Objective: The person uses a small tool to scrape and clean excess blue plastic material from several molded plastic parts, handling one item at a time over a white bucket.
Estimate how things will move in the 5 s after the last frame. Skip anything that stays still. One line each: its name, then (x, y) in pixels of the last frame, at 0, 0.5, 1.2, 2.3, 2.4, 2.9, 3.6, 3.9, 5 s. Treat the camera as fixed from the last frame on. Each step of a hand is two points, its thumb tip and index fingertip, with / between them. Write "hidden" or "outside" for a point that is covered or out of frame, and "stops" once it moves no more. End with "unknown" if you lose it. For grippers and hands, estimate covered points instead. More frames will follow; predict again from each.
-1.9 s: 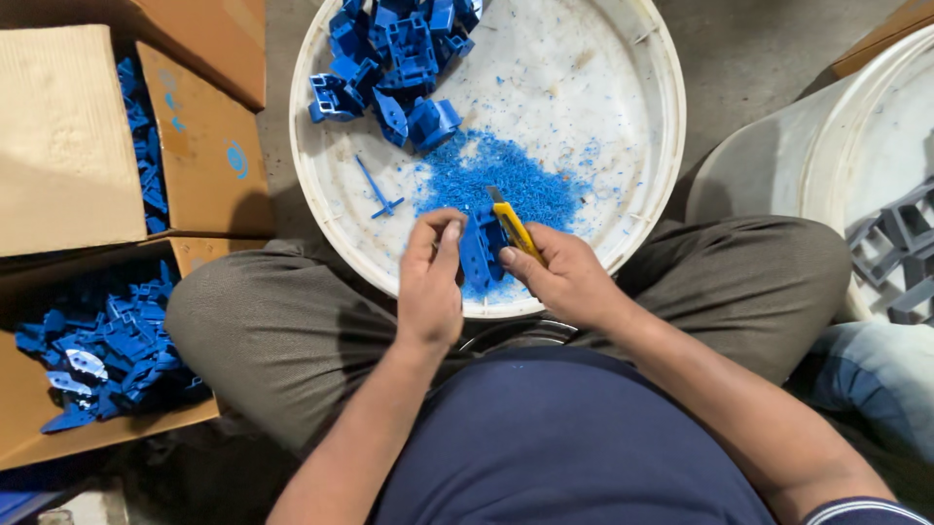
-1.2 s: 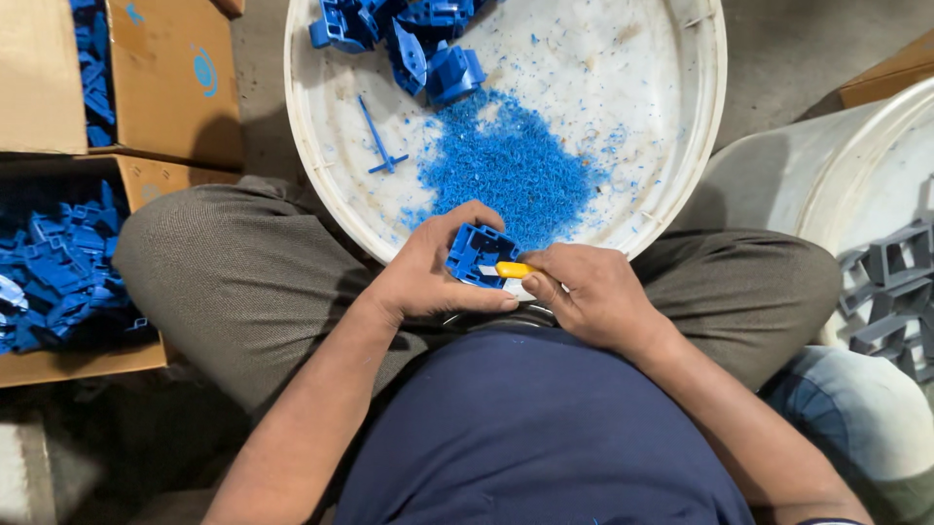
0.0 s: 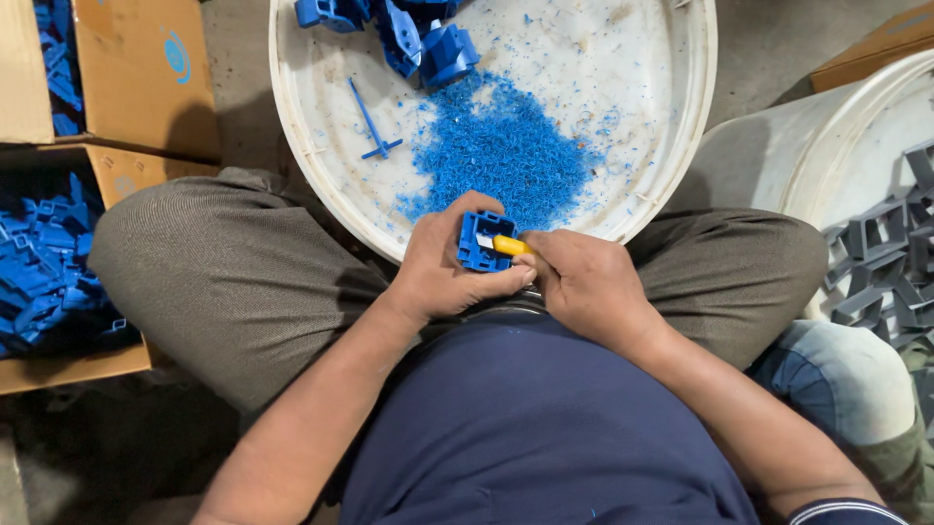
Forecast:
yellow utility knife: (511, 245) (509, 254) (532, 231) (522, 242) (525, 241) (528, 250) (525, 251) (523, 244) (517, 246)
blue molded plastic part: (486, 242) (486, 246) (487, 235) (494, 241) (494, 240) (495, 247) (494, 252) stops
left hand: (526, 277)/(503, 225) (528, 282)/(504, 229) (534, 263)/(503, 215) (534, 267)/(505, 214) (533, 262)/(505, 212) (515, 261)/(504, 215) (519, 269)/(509, 225) (536, 272)/(505, 218) (547, 275)/(513, 221)
right hand: (529, 259)/(526, 244) (523, 263)/(521, 254) (540, 243)/(531, 235) (534, 257)/(537, 251) (536, 252)/(541, 258) (538, 252)/(539, 252) (533, 255)/(536, 253) (534, 258)/(524, 223) (529, 252)/(534, 261)

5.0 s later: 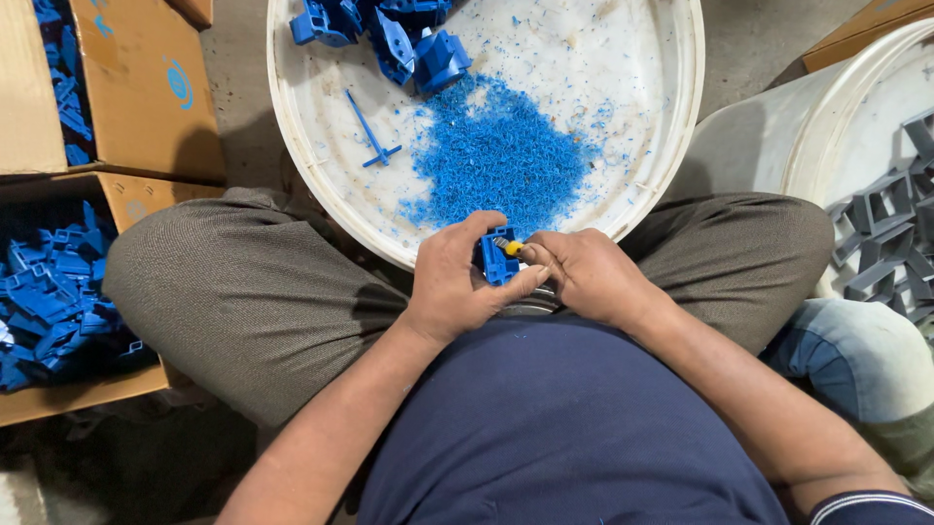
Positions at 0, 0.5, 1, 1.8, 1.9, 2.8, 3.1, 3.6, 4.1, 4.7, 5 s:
yellow utility knife: (514, 248) (526, 228) (525, 251) (525, 250) (525, 250) (515, 266) stops
blue molded plastic part: (498, 255) (492, 235) (493, 251) (491, 251) (491, 250) (493, 263) (489, 257) (492, 261) (491, 259) (489, 253) (496, 259)
left hand: (544, 274)/(507, 223) (537, 255)/(504, 211) (533, 273)/(508, 228) (529, 275)/(508, 227) (527, 276)/(508, 227) (514, 287)/(510, 239) (512, 286)/(508, 238) (512, 300)/(513, 245) (520, 294)/(519, 239) stops
right hand: (526, 253)/(532, 261) (531, 247)/(526, 246) (539, 257)/(528, 240) (535, 257)/(529, 239) (534, 258)/(528, 240) (527, 270)/(522, 265) (530, 268)/(531, 268) (526, 281)/(530, 252) (528, 277)/(528, 253) (534, 272)/(535, 259) (531, 270)/(540, 267)

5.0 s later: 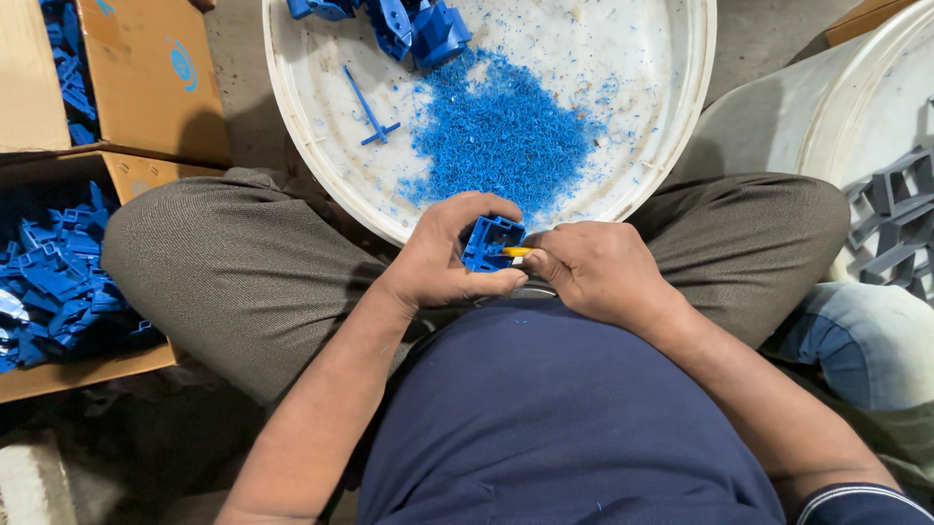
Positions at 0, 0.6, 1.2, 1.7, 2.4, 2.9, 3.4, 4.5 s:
yellow utility knife: (517, 251) (525, 233) (560, 208) (572, 209) (606, 202) (613, 154) (553, 172) (510, 228)
blue molded plastic part: (493, 245) (497, 233) (500, 215) (488, 220) (544, 210) (520, 195) (489, 176) (472, 167)
left hand: (517, 283)/(515, 223) (535, 271)/(516, 208) (544, 246)/(503, 189) (518, 243)/(476, 187) (560, 238)/(551, 176) (498, 223)/(441, 146) (431, 125)/(474, 102) (514, 162)/(491, 155)
right hand: (529, 256)/(539, 254) (535, 237)/(549, 248) (577, 215)/(564, 220) (589, 214)/(570, 219) (593, 223)/(578, 205) (567, 180)/(557, 158) (514, 192)/(517, 178) (521, 235)/(515, 229)

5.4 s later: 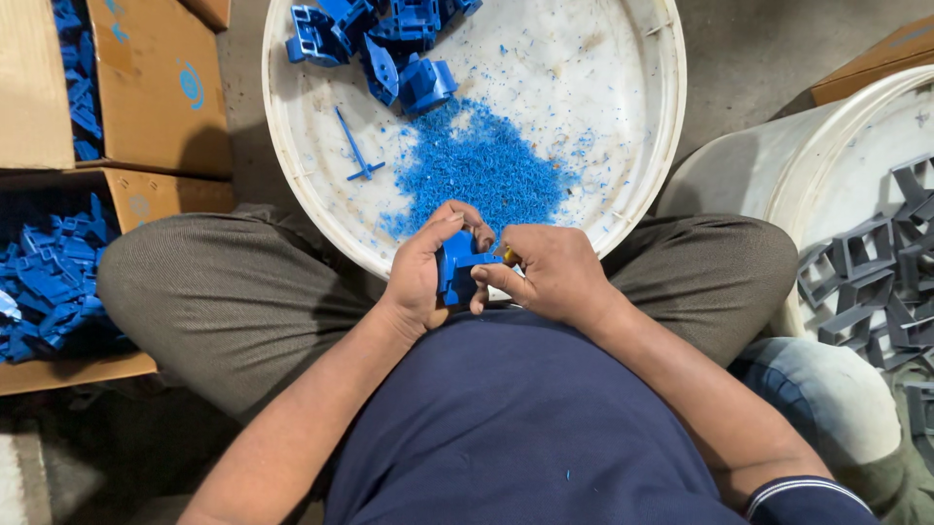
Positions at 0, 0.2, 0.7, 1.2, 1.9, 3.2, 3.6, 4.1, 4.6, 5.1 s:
yellow utility knife: (508, 254) (507, 258) (520, 255) (520, 248) (667, 110) outside (622, 15) (540, 219) (517, 223) (496, 226)
blue molded plastic part: (460, 268) (458, 270) (461, 269) (463, 270) outside hidden hidden hidden hidden hidden
blue molded plastic part: hidden hidden hidden hidden hidden outside (586, 6) (486, 215) (458, 236) (462, 252)
blue molded plastic part: hidden hidden hidden hidden hidden outside (543, 6) outside stops
left hand: (453, 216)/(469, 223) (458, 218)/(472, 226) (451, 214)/(470, 226) (448, 215)/(462, 235) outside (386, 220)/(365, 205) (384, 209)/(364, 193) (462, 208)/(480, 185) (462, 231)/(472, 212) (448, 196)/(462, 202)
right hand: (475, 272)/(510, 266) (476, 276)/(506, 270) (484, 278)/(521, 268) (489, 279)/(533, 260) (635, 124)/(646, 108) (578, 2)/outside (614, 30)/(631, 18) (535, 220)/(531, 203) (512, 227)/(497, 215) (460, 300)/(489, 225)

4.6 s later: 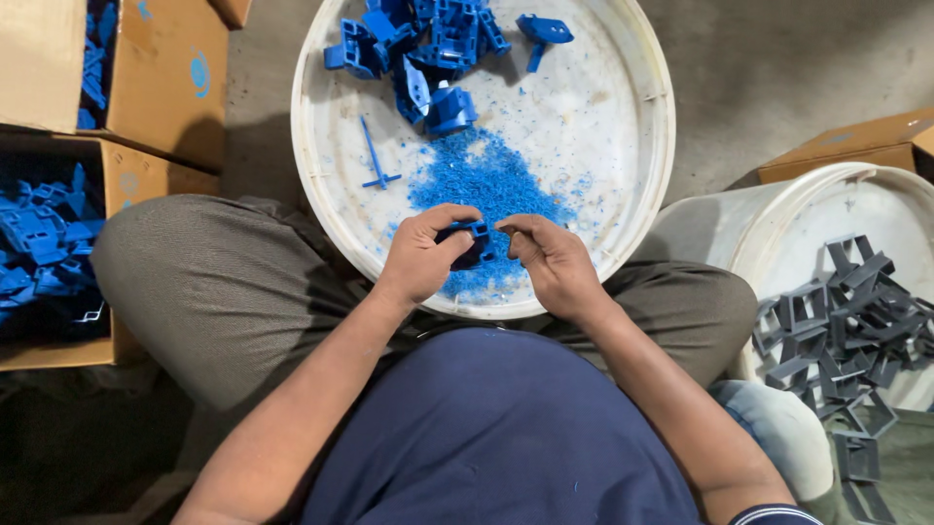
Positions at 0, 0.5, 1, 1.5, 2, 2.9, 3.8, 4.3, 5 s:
yellow utility knife: (526, 234) (505, 236) (500, 244) (500, 245) (500, 245) (501, 247) (502, 257) (502, 260) (499, 268)
blue molded plastic part: (466, 242) (472, 256) stops
left hand: (469, 238)/(480, 222) (467, 203)/(474, 212) stops
right hand: (518, 239)/(504, 227) (466, 299)/(496, 235) (468, 304)/(501, 248) (466, 302)/(502, 250) (464, 301)/(501, 252) (464, 297)/(503, 253) (464, 295)/(506, 262) (466, 295)/(510, 268) (463, 292)/(514, 276)

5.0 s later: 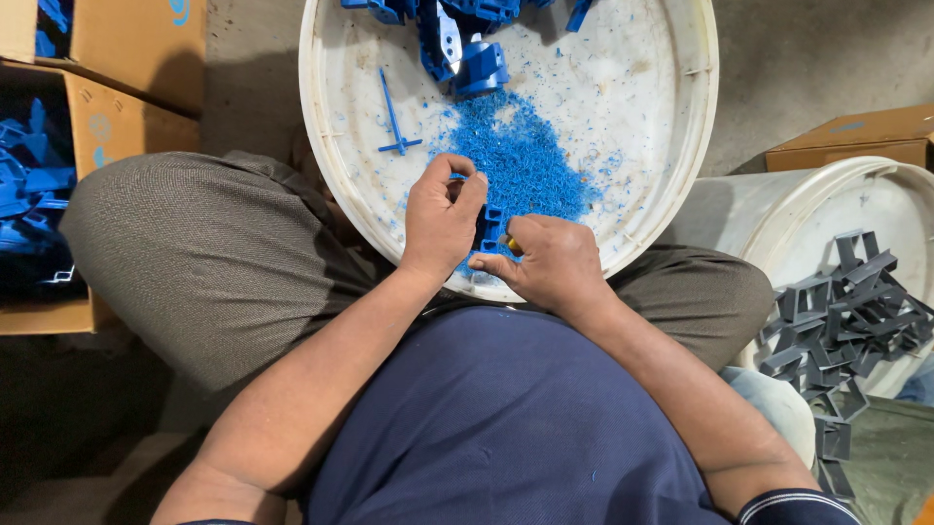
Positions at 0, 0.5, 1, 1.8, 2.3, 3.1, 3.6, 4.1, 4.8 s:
yellow utility knife: (511, 244) (512, 249) (529, 219) (529, 223) (529, 224) (527, 222) (515, 223) stops
left hand: (482, 176)/(476, 182) (479, 175)/(472, 179) (468, 176)/(486, 188) (482, 183)/(484, 208) (484, 182)/(478, 214) (473, 176)/(471, 212) (487, 183)/(475, 215) (485, 181)/(473, 210) (498, 207)/(483, 200)
right hand: (471, 268)/(526, 253) (472, 263)/(527, 260) (506, 226)/(516, 218) (482, 249)/(518, 232) (485, 253)/(524, 233) (487, 248)/(524, 234) (482, 245)/(521, 230) (484, 247)/(517, 237) (483, 241)/(524, 247)

